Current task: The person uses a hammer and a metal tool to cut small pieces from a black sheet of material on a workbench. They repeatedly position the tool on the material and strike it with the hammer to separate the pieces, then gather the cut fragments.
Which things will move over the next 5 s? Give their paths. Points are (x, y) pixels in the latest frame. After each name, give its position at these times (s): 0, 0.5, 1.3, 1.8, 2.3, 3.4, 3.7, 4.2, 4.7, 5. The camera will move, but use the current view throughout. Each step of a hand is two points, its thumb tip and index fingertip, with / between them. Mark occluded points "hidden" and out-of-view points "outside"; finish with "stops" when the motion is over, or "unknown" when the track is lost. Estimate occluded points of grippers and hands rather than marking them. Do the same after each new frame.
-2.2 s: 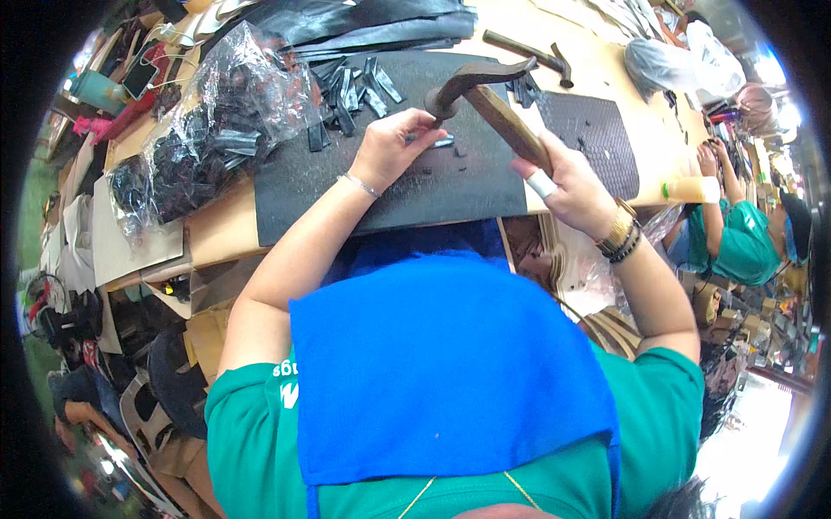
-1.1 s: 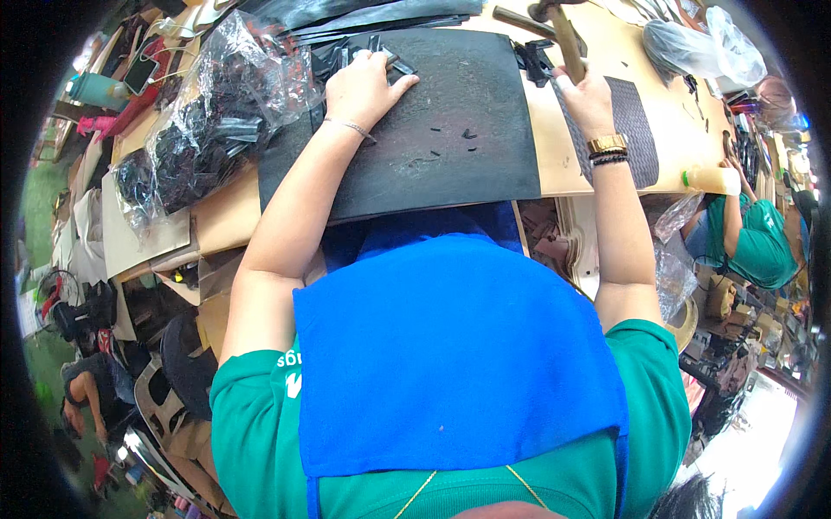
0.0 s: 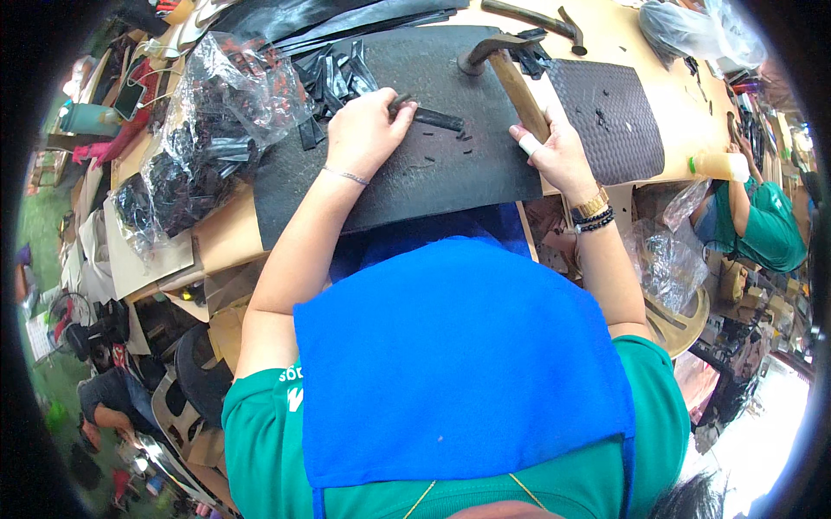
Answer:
wooden-handled hammer: (513, 82) (507, 91) (510, 90) (546, 36) (475, 52) (546, 66) (501, 86) stops
metal punch tool: (399, 101) (424, 85) (440, 95) (439, 91) (432, 93) (407, 92) (404, 91) (422, 82) (427, 87) (430, 86)
left hand: (413, 105)/(394, 107) (427, 93)/(428, 75) (441, 106)/(441, 90) (442, 105)/(440, 90) (439, 104)/(432, 90) (416, 98)/(415, 88) (422, 93)/(411, 81) (428, 88)/(425, 72) (432, 95)/(427, 78) (435, 97)/(430, 80)
right hand: (512, 130)/(524, 115) (510, 137)/(526, 131) (514, 129)/(523, 125) (574, 112)/(572, 83) (468, 115)/(488, 99) (536, 104)/(542, 98) (503, 130)/(512, 115) stops

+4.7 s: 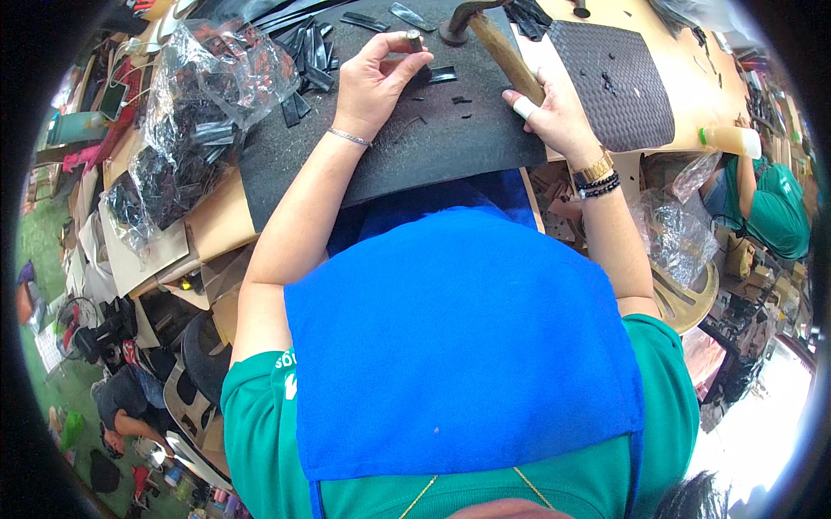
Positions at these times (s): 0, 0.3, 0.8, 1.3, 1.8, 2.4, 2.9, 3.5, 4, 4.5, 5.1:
wooden-handled hammer: (501, 51) (501, 50) outside outside (443, 25) (448, 15) (470, 35) outside (540, 46) (522, 71) (521, 73)
metal punch tool: (418, 51) (421, 50) (429, 51) (433, 52) (418, 48) (405, 43) (374, 21) (438, 95) (396, 67) (381, 46) (394, 81)
small black strip: (434, 77) (434, 77) (434, 77) (434, 77) (435, 84) (439, 83) (446, 91) hidden hidden hidden hidden
small black strip: (364, 22) (364, 22) (364, 22) (364, 22) (364, 22) (364, 22) (377, 29) (435, 110) (412, 77) stops
left hand: (423, 58)/(417, 42) (427, 61)/(421, 44) (436, 65)/(428, 47) (439, 65)/(430, 48) (423, 61)/(423, 58) (409, 47)/(421, 47) (370, 26)/(375, 10) (436, 109)/(426, 97) (414, 75)/(394, 62) (382, 50)/(382, 39) (405, 81)/(391, 69)
right hand: (504, 95)/(515, 81) (506, 92)/(515, 79) (566, 66)/(560, 34) (536, 69)/(539, 45) (450, 74)/(469, 60) (437, 68)/(454, 57) (471, 98)/(488, 73) (549, 20)/(560, 17) (543, 85)/(544, 85) (528, 111)/(540, 116) (526, 113)/(541, 115)

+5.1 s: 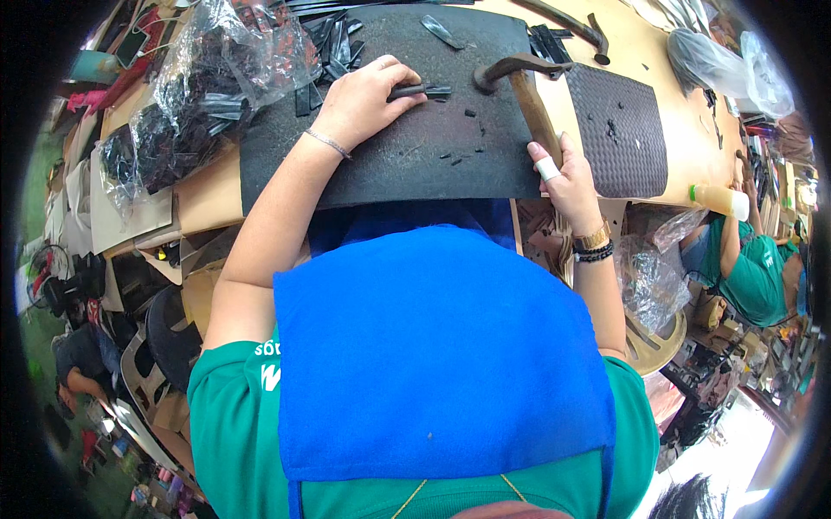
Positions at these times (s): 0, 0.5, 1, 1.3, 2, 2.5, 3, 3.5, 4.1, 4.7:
wooden-handled hammer: (532, 108) (483, 184) (562, 115) (540, 124) (543, 123) (539, 113) (514, 111) (536, 50) (676, 28) (455, 38)
metal punch tool: (409, 91) (421, 78) (427, 63) (410, 21) (447, 56) (453, 56) (449, 55) (459, 54) (461, 52) (367, 24)
small black strip: (426, 93) (441, 89) (451, 82) stops
left hand: (420, 94)/(409, 79) (433, 86)/(426, 77) (440, 63)/(428, 57) (406, 31)/(414, 26) (447, 59)/(445, 47) (452, 66)/(450, 51) (454, 64)/(450, 49) (458, 65)/(453, 52) (459, 65)/(453, 53) (391, 32)/(390, 28)
right hand: (529, 147)/(543, 151) (500, 219)/(508, 190) (550, 162)/(550, 155) (537, 164)/(548, 163) (539, 163)/(547, 166) (536, 157)/(547, 159) (521, 156)/(539, 152) (551, 103)/(565, 96) (592, 63)/(588, 43) (455, 89)/(475, 74)

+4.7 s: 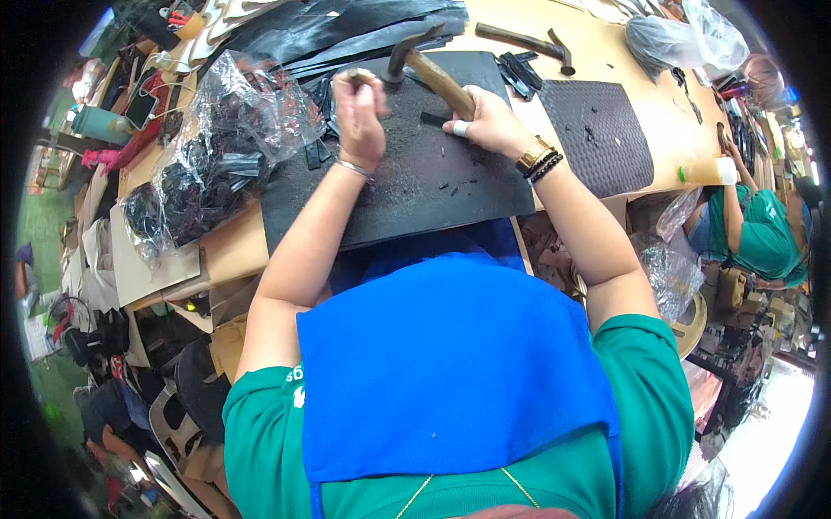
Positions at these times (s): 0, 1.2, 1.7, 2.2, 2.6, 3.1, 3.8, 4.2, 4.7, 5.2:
wooden-handled hammer: (436, 80) (516, 115) (517, 116) (517, 117) (526, 98) (629, 67) (498, 77) (471, 89) stops
metal punch tool: (360, 80) (404, 84) (437, 112) (440, 115) (446, 112) (449, 111) (417, 97) (390, 101) (390, 100) (379, 100)
small black strip: (422, 75) (422, 75) (422, 75) (422, 75) (422, 75) (422, 75) (440, 121) (409, 137) (521, 62) hidden
left hand: (381, 84)/(380, 81) (411, 98)/(419, 87) (442, 119)/(444, 101) (446, 124)/(448, 105) (451, 126)/(450, 108) (453, 125)/(451, 109) (422, 99)/(420, 96) (383, 87)/(395, 90) (372, 91)/(389, 84) (386, 110)/(383, 109)
right hand: (445, 128)/(460, 110) (522, 147)/(535, 145) (517, 149)/(536, 152) (517, 149)/(534, 150) (528, 138)/(533, 137) (591, 103)/(579, 82) (505, 110)/(520, 98) (424, 138)/(428, 106) (508, 68)/(516, 57) (373, 89)/(351, 73)

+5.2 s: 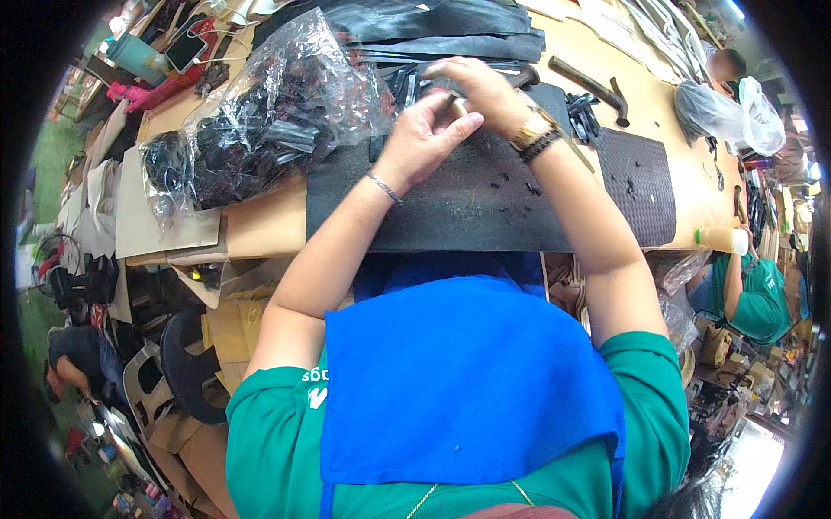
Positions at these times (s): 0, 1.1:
metal punch tool: (458, 109) (426, 124)
left hand: (464, 122)/(459, 118) (436, 133)/(424, 123)
right hand: (446, 95)/(429, 73) (533, 126)/(546, 108)

